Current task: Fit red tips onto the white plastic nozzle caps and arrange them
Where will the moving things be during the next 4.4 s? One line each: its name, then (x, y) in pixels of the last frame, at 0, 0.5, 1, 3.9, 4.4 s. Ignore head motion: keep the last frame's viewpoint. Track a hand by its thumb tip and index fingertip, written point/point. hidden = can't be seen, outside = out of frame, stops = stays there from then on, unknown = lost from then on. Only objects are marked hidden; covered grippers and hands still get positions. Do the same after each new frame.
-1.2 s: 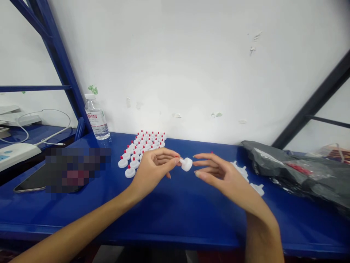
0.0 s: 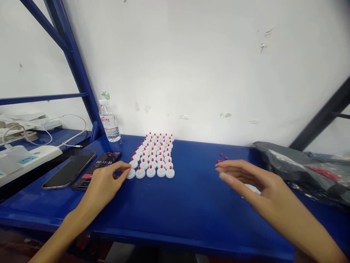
left hand: (132, 170)/(133, 168) (133, 169)/(133, 168) (131, 168)/(132, 162) (138, 178)/(142, 183) (129, 135)/(134, 134)
right hand: (223, 176)/(218, 168) (222, 175)/(217, 168) (203, 174)/(200, 171) unknown

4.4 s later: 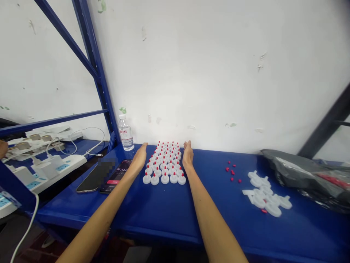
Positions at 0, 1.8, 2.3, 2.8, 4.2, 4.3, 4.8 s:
left hand: (145, 144)/(149, 144) (149, 147)/(152, 145) (150, 142)/(153, 141) (153, 140)/(155, 139) (234, 182)/(236, 177) (234, 179)/(234, 178) (223, 179)/(227, 180)

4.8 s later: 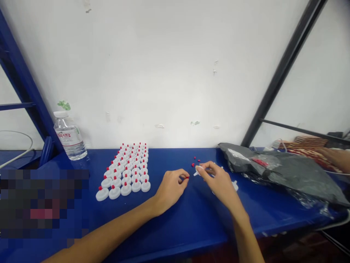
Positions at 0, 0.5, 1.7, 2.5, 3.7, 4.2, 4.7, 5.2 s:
white nozzle cap: (199, 171) (190, 171) (186, 174) (183, 177) (180, 183) (179, 193) (97, 209) (99, 206)
small red tip: (188, 177) (184, 175) (187, 180) hidden (178, 177) (177, 186) (93, 203) (97, 201)
white nozzle cap: hidden hidden hidden hidden hidden (218, 190) (211, 187) (210, 185)
left hand: (188, 178)/(191, 178) (185, 177)/(189, 177) (191, 185)/(186, 174) (189, 181)/(184, 180) (182, 180)/(181, 179) (179, 190)/(180, 189) (98, 206)/(93, 204) (99, 200)/(90, 192)
right hand: (197, 167)/(201, 173) (186, 169)/(193, 175) (190, 171)/(184, 167) (188, 178)/(181, 170) (183, 183)/(180, 172) (222, 188)/(221, 185) (213, 187)/(214, 185) (212, 180)/(213, 182)

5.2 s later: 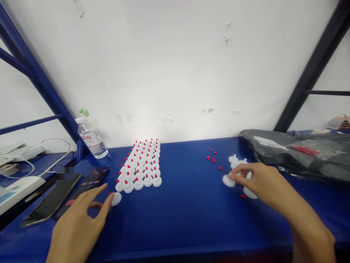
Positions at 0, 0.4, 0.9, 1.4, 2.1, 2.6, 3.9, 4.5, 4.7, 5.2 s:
white nozzle cap: (229, 180) (233, 164) (238, 163) (216, 170) (203, 176) (206, 171) (203, 170) (196, 170) stops
left hand: (113, 194)/(107, 186) (204, 178)/(206, 173) (207, 158)/(209, 157) (193, 174)/(198, 171) (197, 168)/(202, 171) (197, 168)/(201, 171) (198, 167)/(206, 166) (202, 174)/(200, 169) (202, 175)/(201, 170) (203, 176)/(202, 172)
right hand: (231, 174)/(233, 177) (236, 160)/(241, 164) (240, 158)/(246, 164) (216, 163)/(218, 167) (198, 172)/(202, 173) (199, 166)/(205, 166) (201, 164)/(203, 160) (202, 171)/(194, 166) (200, 175)/(192, 162) (202, 179)/(194, 152)

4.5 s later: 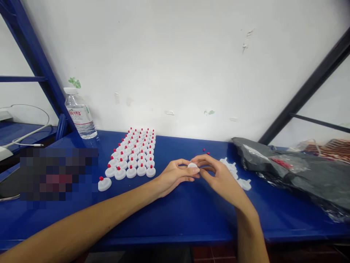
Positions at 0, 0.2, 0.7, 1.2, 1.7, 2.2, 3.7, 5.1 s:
white nozzle cap: (192, 167) (193, 169) (194, 168) (193, 166) (196, 169) (151, 181) (119, 185) (119, 185)
small red tip: hidden hidden hidden hidden (194, 163) (149, 175) (117, 179) (117, 179)
white nozzle cap: hidden hidden hidden hidden hidden hidden (235, 188) (197, 170)
left hand: (200, 171)/(196, 167) (200, 172)/(197, 167) (201, 173)/(198, 169) (199, 168)/(198, 166) (198, 168)/(196, 165) (157, 174)/(157, 175) (194, 171)/(194, 173) (194, 168)/(194, 168)
right hand: (199, 169)/(192, 163) (197, 172)/(191, 158) (197, 175)/(194, 149) (192, 172)/(191, 163) (193, 171)/(196, 167) (200, 175)/(199, 162) (237, 180)/(238, 186) (194, 157)/(194, 157)

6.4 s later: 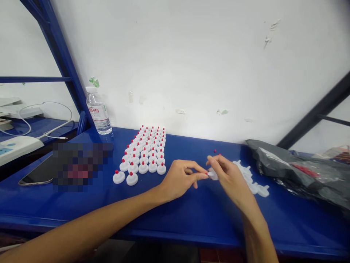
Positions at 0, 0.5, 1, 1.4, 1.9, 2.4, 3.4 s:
white nozzle cap: (213, 174) (214, 174) (150, 179) (143, 178) stops
small red tip: (207, 174) (208, 169) (183, 170) (165, 171) (144, 172) stops
left hand: (209, 176)/(207, 176) (209, 172)/(206, 171) (148, 179)/(148, 178) (144, 174)/(146, 173) (215, 191)/(214, 189) (225, 170)/(224, 166) (216, 175)/(217, 176)
right hand: (208, 158)/(207, 166) (222, 151)/(211, 161) (226, 150)/(214, 160) (227, 150)/(215, 159) (257, 176)/(255, 172) (258, 175)/(258, 178) (246, 161)/(246, 167)

